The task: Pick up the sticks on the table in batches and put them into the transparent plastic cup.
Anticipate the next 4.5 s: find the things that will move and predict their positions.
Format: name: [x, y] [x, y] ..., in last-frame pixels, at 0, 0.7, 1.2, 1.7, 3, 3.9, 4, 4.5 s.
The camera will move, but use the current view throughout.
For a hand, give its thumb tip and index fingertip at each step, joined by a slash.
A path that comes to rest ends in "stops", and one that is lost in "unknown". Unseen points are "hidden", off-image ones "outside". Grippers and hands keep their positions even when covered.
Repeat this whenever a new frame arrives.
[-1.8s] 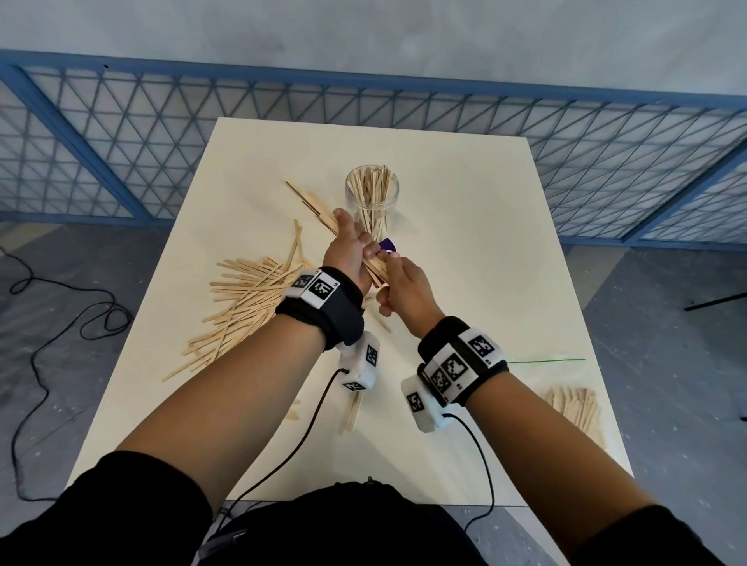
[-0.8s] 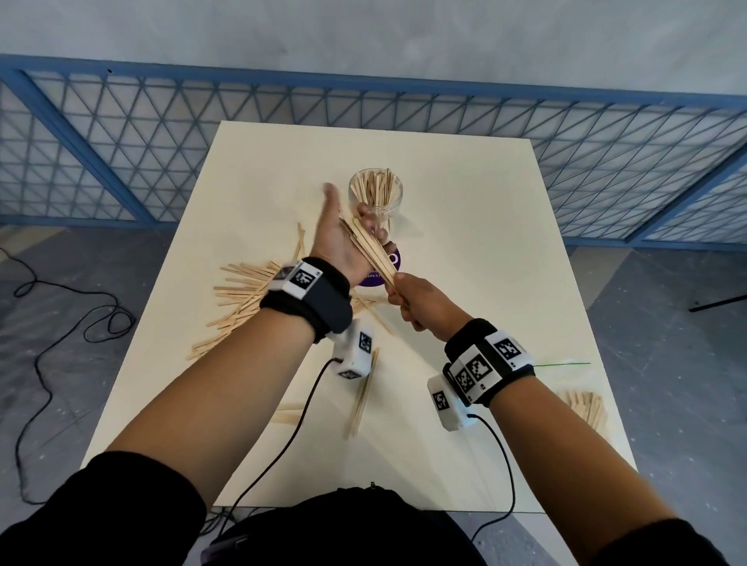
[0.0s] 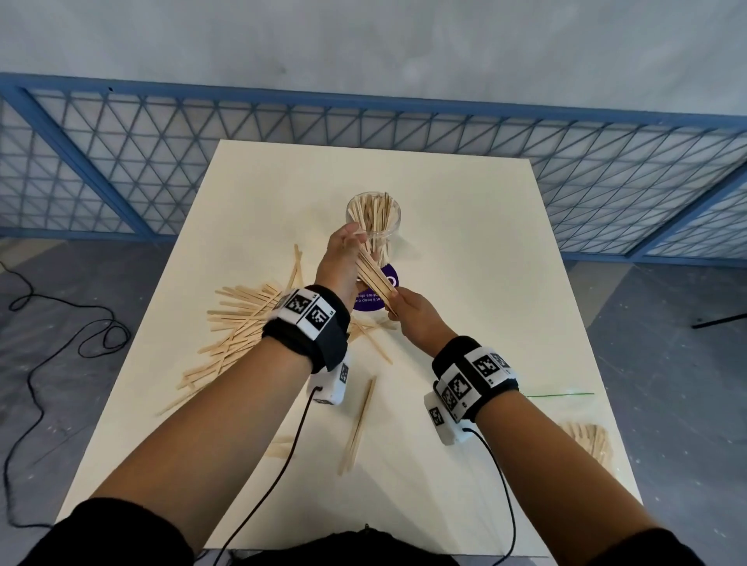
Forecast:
bundle of wooden sticks: [375, 277] [343, 163] [382, 211] [384, 211] hidden hidden hidden hidden
bundle of wooden sticks: hidden hidden hidden hidden [315, 382] [339, 372] stops
loose pile of wooden sticks: [245, 323] [245, 323] [245, 323] [245, 323] [302, 348] [313, 354] [313, 355] [306, 359]
left hand: [358, 239]/[365, 229] [335, 161]/[329, 134] [387, 204]/[391, 208] [379, 207]/[375, 176] [298, 408]/[265, 353] [319, 373]/[322, 352] [316, 369]/[317, 350] [316, 400]/[314, 342]
right hand: [391, 291]/[387, 311] [362, 186]/[366, 191] [389, 207]/[401, 190] [402, 213]/[414, 199] [359, 393]/[343, 354] [374, 382]/[369, 358] stops

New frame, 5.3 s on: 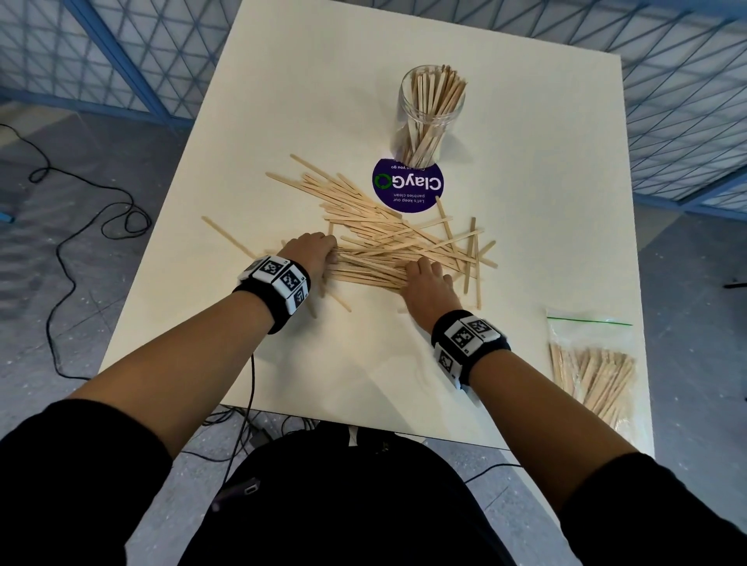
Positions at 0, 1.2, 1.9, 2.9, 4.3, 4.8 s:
bundle of wooden sticks: [368, 267] [420, 172] [433, 163] [394, 181] [436, 217] [448, 200]
left hand: [323, 279]/[331, 257] [403, 179]/[417, 174] [434, 166]/[459, 178] [380, 138]/[396, 156] [457, 207]/[457, 219] [454, 203]/[453, 223]
right hand: [417, 287]/[412, 269] [451, 223]/[446, 230] [438, 201]/[432, 209] [425, 247]/[417, 225] [473, 190]/[472, 178] [488, 167]/[513, 152]

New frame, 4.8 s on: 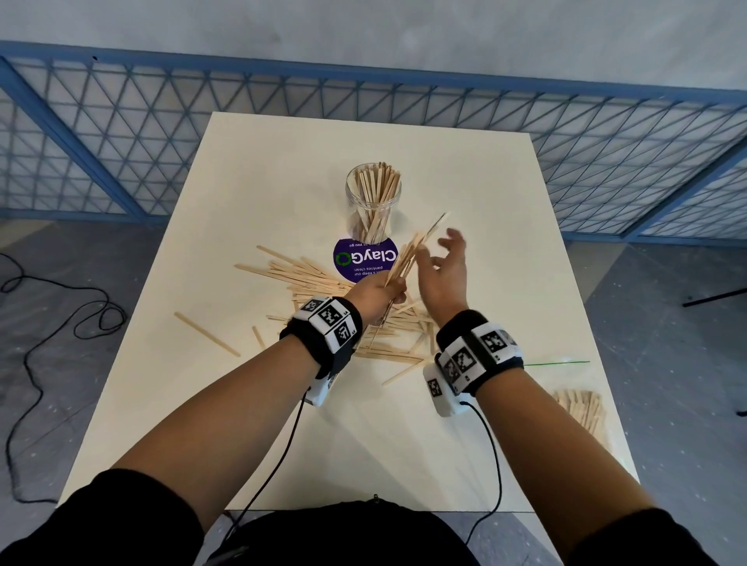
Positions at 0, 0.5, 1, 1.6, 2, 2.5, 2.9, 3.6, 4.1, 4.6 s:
bundle of wooden sticks: [397, 274] [377, 257] [350, 247] [369, 257] [399, 280] [397, 293] [375, 263] [366, 221] [387, 190] [390, 170]
left hand: [402, 277]/[403, 294] [386, 254]/[393, 270] [340, 224]/[352, 232] [372, 237]/[381, 265] [422, 279]/[397, 303] [425, 270]/[404, 300] [384, 234]/[397, 272] [384, 218]/[376, 245] [400, 199]/[400, 215] [402, 177]/[399, 197]
right hand: [425, 243]/[446, 228] [429, 240]/[433, 232] [385, 311]/[391, 316] [413, 243]/[404, 244] [425, 192]/[406, 189] [414, 216]/[401, 225] [393, 256]/[417, 227] [403, 234]/[404, 203] [410, 152]/[404, 136] [393, 153]/[388, 129]

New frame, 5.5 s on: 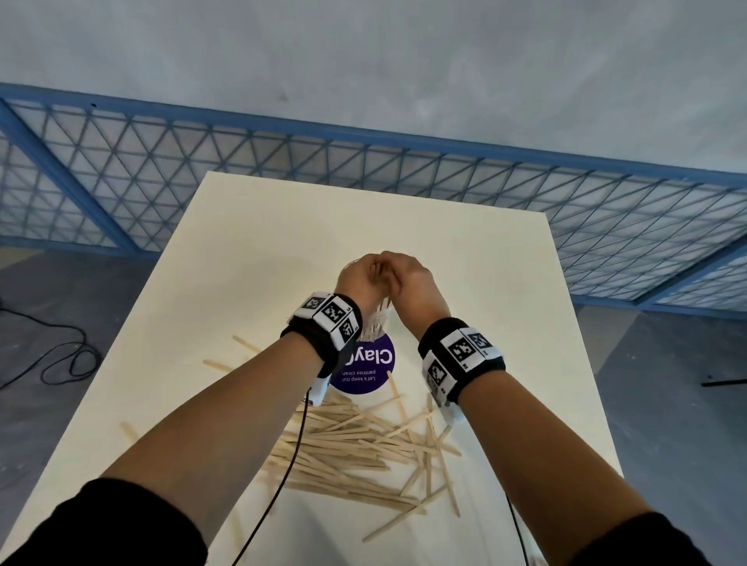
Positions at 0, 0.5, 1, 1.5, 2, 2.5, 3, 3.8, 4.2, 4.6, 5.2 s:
bundle of wooden sticks: hidden hidden hidden [367, 446] [358, 458] [351, 453] [345, 437] [344, 423] [339, 390] [355, 380] [323, 395]
left hand: [386, 277]/[389, 270] [384, 278]/[391, 265] [386, 314]/[390, 274] [341, 436]/[341, 399] [327, 482]/[335, 443] [309, 468]/[324, 430] [295, 452]/[305, 434] [311, 442]/[303, 434] [317, 426]/[327, 434] [360, 414]/[379, 406] [331, 388]/[343, 396]
right hand: [392, 272]/[375, 258] [398, 292]/[388, 266] [402, 300]/[399, 265] [410, 457]/[423, 423] [392, 486]/[400, 446] [379, 481]/[387, 434] [397, 457]/[396, 439] [405, 462]/[400, 452] [427, 454]/[422, 460] [366, 437]/[372, 403] [366, 450]/[362, 463]

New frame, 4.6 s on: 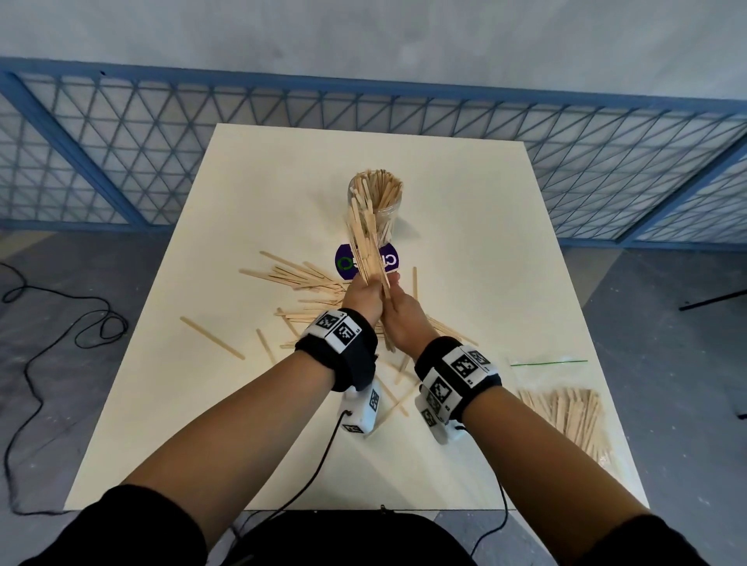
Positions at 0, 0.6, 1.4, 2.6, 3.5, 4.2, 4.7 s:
bundle of wooden sticks: [369, 251] [345, 263] [396, 296] [400, 288] [366, 234] [405, 122] [389, 167]
left hand: [376, 275]/[390, 272] [351, 259]/[361, 261] [404, 285]/[410, 312] [412, 282]/[414, 302] [368, 226]/[380, 224] [399, 133]/[408, 146] [392, 164]/[392, 173]
right hand: [381, 289]/[384, 274] [382, 302]/[380, 316] [418, 222]/[403, 231] [414, 244]/[401, 249] [385, 291]/[380, 286] [425, 75]/[420, 53] [399, 131]/[389, 127]

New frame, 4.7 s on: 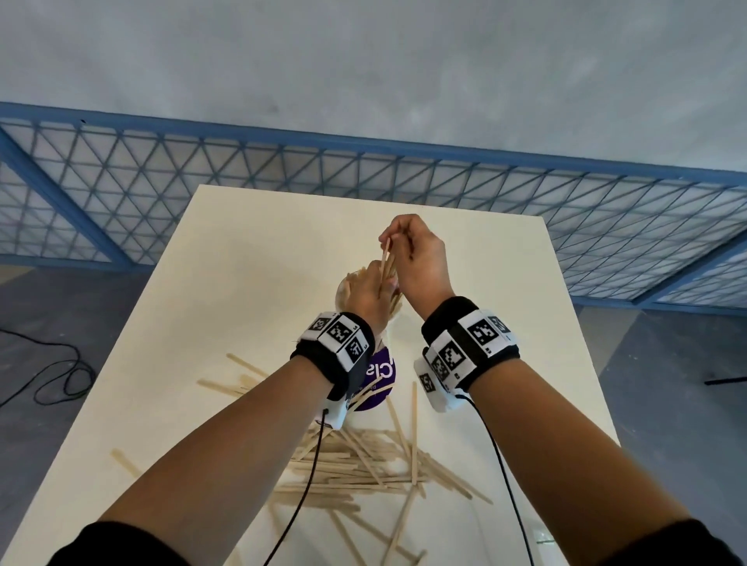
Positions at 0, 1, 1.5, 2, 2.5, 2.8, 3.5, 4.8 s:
bundle of wooden sticks: [386, 278] [359, 290] [379, 300] hidden hidden hidden hidden hidden
small bunch of wooden sticks: hidden hidden hidden [352, 411] [341, 439] [336, 444] [338, 421] [351, 251]
small bunch of wooden sticks: hidden hidden hidden [395, 462] [393, 461] [395, 464] [410, 460] [430, 218]
loose pile of wooden sticks: [344, 461] [344, 461] [344, 461] [344, 461] [335, 487] [335, 487] [331, 472] [331, 472]
left hand: [391, 273]/[390, 278] [337, 228]/[356, 230] [377, 288]/[384, 288] [350, 432]/[339, 394] [320, 454]/[326, 422] [309, 447]/[320, 431] [322, 430]/[319, 431] [356, 276]/[361, 275]
right hand: [401, 238]/[387, 237] [390, 290]/[371, 284] [406, 309]/[402, 287] [390, 472]/[428, 437] [421, 474]/[411, 449] [436, 479]/[426, 460] [437, 483]/[426, 467] [417, 245]/[410, 237]

